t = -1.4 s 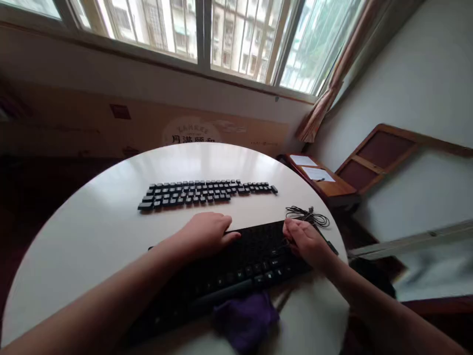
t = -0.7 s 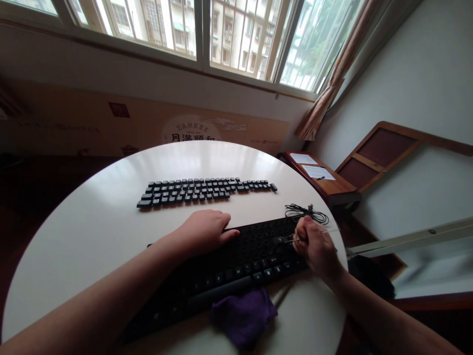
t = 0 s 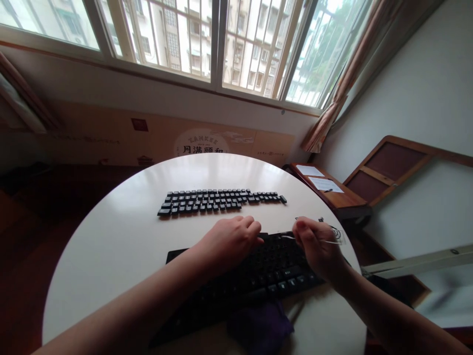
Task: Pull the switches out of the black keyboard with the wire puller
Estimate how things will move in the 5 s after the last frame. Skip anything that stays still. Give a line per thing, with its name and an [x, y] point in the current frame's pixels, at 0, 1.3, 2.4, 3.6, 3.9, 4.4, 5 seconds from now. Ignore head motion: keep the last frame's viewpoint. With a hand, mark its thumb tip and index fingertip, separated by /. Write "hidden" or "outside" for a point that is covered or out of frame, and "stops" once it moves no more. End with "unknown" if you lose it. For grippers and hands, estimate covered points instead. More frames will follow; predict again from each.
wire keycap puller: [310, 239] [261, 205] [351, 240] [337, 243] [353, 243] [350, 240] [297, 248]
black keycap: [263, 237] [247, 205] [260, 200] [260, 200] [260, 200] [260, 200] hidden
black keycap: hidden hidden hidden hidden hidden [312, 235] [258, 229]
left hand: [259, 240]/[249, 238] [248, 239]/[237, 237] [254, 244]/[237, 244] [253, 244]/[236, 243] [254, 245]/[236, 244] [257, 241]/[243, 241] [259, 233]/[256, 238]
right hand: [297, 225]/[302, 248] [252, 208]/[251, 207] [347, 220]/[349, 242] [330, 229]/[335, 248] [345, 225]/[343, 247] [344, 220]/[341, 243] [292, 247]/[289, 257]

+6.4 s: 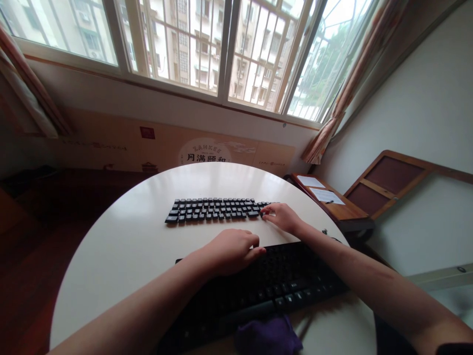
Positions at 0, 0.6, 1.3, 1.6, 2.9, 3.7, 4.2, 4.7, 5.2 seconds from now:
wire keycap puller: [273, 214] [328, 214] [357, 246] [346, 244] [355, 252] [316, 275] [289, 267] [289, 239] [289, 219]
black keycap: hidden hidden hidden hidden hidden [277, 246] [270, 247] [274, 219] [266, 214]
left hand: [264, 250]/[252, 255] [264, 249]/[254, 254] [263, 247]/[255, 251] [263, 247]/[255, 251] [263, 248]/[255, 251] [278, 253]/[269, 258] [277, 250]/[270, 260] [264, 244]/[257, 252] [261, 259]/[253, 264]
right hand: [264, 217]/[261, 213] [331, 196]/[310, 203] [344, 232]/[344, 250] [333, 237]/[338, 252] [343, 242]/[345, 259] [318, 282]/[307, 284] [280, 253]/[271, 248] [275, 225]/[272, 222] [268, 216]/[264, 212]

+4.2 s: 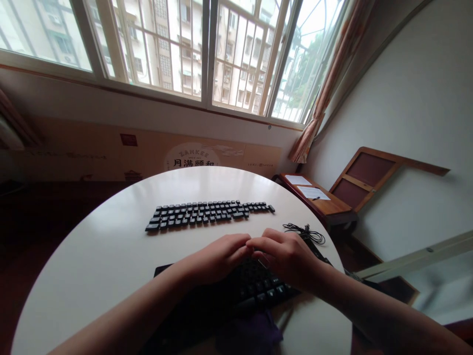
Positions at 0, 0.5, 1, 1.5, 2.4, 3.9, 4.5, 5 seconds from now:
wire keycap puller: [266, 264] [268, 237] [269, 218] [270, 204] [340, 240] [348, 251] [293, 272] [273, 270]
black keycap: [250, 247] [258, 220] [251, 215] [247, 215] stops
left hand: [255, 249]/[251, 259] [245, 245]/[240, 253] [243, 260]/[236, 265] [246, 259]/[235, 266] [245, 255]/[230, 260] [245, 256]/[230, 262] [256, 255]/[247, 263] [257, 259]/[256, 266]
right hand: [259, 251]/[250, 248] [259, 226]/[256, 223] [253, 217]/[249, 214] [263, 204]/[259, 204] [332, 228]/[331, 243] [337, 234]/[334, 249] [288, 272]/[284, 277] [260, 259]/[250, 255]

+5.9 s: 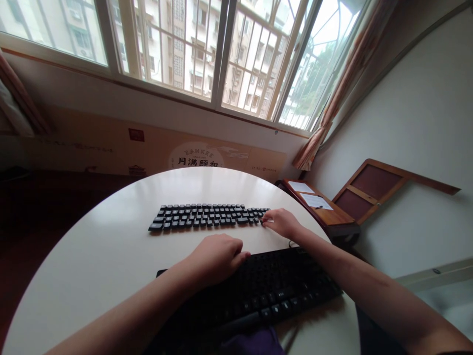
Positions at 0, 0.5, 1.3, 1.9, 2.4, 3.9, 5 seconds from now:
wire keycap puller: [302, 218] [309, 193] [231, 283] [165, 341] [166, 341] [247, 275] [242, 289]
wide black keycap: hidden hidden hidden [148, 348] [148, 348] [155, 250] [154, 239]
left hand: [248, 254]/[234, 264] [248, 251]/[231, 261] [162, 272]/[155, 282] outside/[159, 333] outside/[161, 334] [154, 250]/[150, 250] [151, 244]/[154, 242]
right hand: [265, 224]/[264, 223] [307, 187]/[297, 191] [226, 285]/[227, 295] [159, 350]/[167, 346] [160, 353]/[167, 344] [234, 280]/[233, 280] [235, 297]/[235, 299]

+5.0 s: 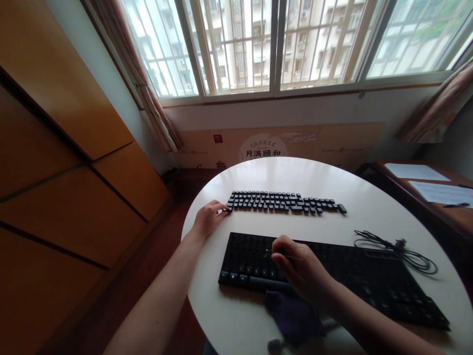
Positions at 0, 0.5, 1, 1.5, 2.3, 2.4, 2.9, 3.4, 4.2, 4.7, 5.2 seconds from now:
wire keycap puller: [279, 253] [276, 246] [255, 251] [252, 261] [274, 244] [274, 242] [280, 239] [281, 244] [269, 252] [258, 272] [286, 238]
black keycap: hidden hidden hidden hidden [262, 242] [262, 241] [239, 217] [237, 211] [237, 211] [237, 211] hidden
left hand: [227, 212]/[229, 211] [228, 212]/[230, 204] [251, 240]/[257, 243] [248, 240]/[257, 243] [264, 248]/[264, 248] [260, 245]/[262, 246] [237, 218]/[241, 217] [236, 212]/[239, 211] [269, 233]/[269, 235] stops
right hand: [271, 255]/[275, 259] [264, 252]/[267, 256] [247, 251]/[251, 259] [245, 263]/[250, 268] [267, 246]/[270, 250] [268, 244]/[272, 247] [272, 239]/[277, 244] [271, 245]/[275, 249] [257, 254]/[261, 261] [248, 276]/[255, 278] [274, 238]/[275, 242]

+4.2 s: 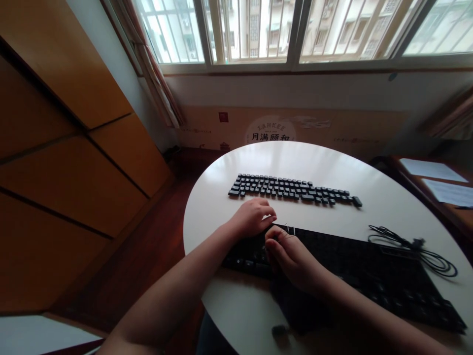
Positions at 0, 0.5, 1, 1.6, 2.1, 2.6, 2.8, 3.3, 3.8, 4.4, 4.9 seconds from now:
wire keycap puller: [277, 240] [264, 259] [300, 228] [299, 221] [300, 219] [305, 221] [304, 221] [292, 225] [282, 240] [293, 236] [320, 217]
black keycap: hidden hidden [276, 230] [283, 221] [255, 201] [250, 197] [248, 193] hidden hidden hidden hidden
black keycap: hidden hidden hidden hidden hidden hidden hidden hidden hidden [269, 245] [304, 217]
left hand: [276, 220]/[275, 221] [274, 219]/[273, 222] [280, 220]/[280, 222] [280, 227]/[283, 223] [252, 204]/[257, 204] [249, 197]/[251, 198] [247, 195]/[249, 195] [262, 192]/[263, 193] [281, 221]/[280, 221] [281, 220]/[279, 222] [302, 227]/[304, 221]
right hand: [265, 241]/[268, 248] [254, 262]/[261, 265] [287, 226]/[286, 230] [292, 224]/[292, 226] [290, 218]/[292, 222] [293, 217]/[294, 222] [293, 217]/[295, 222] [284, 225]/[284, 235] [270, 246]/[274, 252] [288, 233]/[285, 242] [316, 218]/[314, 222]

